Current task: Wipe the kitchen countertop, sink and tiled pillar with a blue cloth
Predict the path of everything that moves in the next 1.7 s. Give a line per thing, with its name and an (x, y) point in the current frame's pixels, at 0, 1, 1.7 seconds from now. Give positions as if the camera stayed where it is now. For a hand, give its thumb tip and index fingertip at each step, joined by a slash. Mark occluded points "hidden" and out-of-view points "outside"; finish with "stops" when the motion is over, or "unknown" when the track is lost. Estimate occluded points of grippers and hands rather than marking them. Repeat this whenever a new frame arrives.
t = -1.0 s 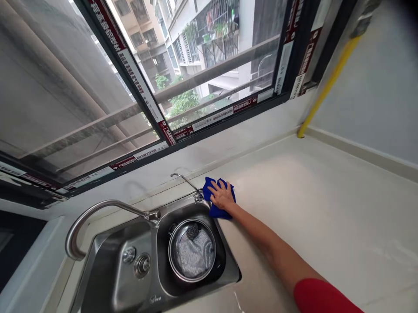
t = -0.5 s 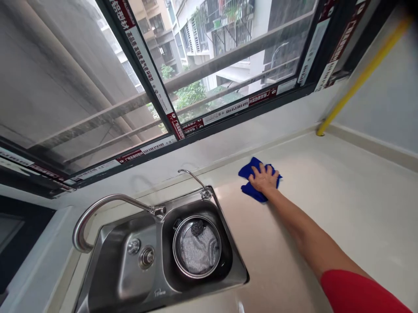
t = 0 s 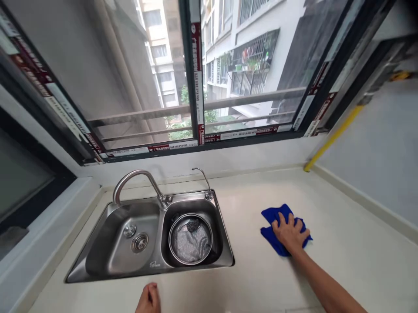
blue cloth: (284, 230) (277, 268) (284, 265)
right hand: (278, 221)/(280, 212) (285, 256)/(280, 246) (277, 264)/(281, 246)

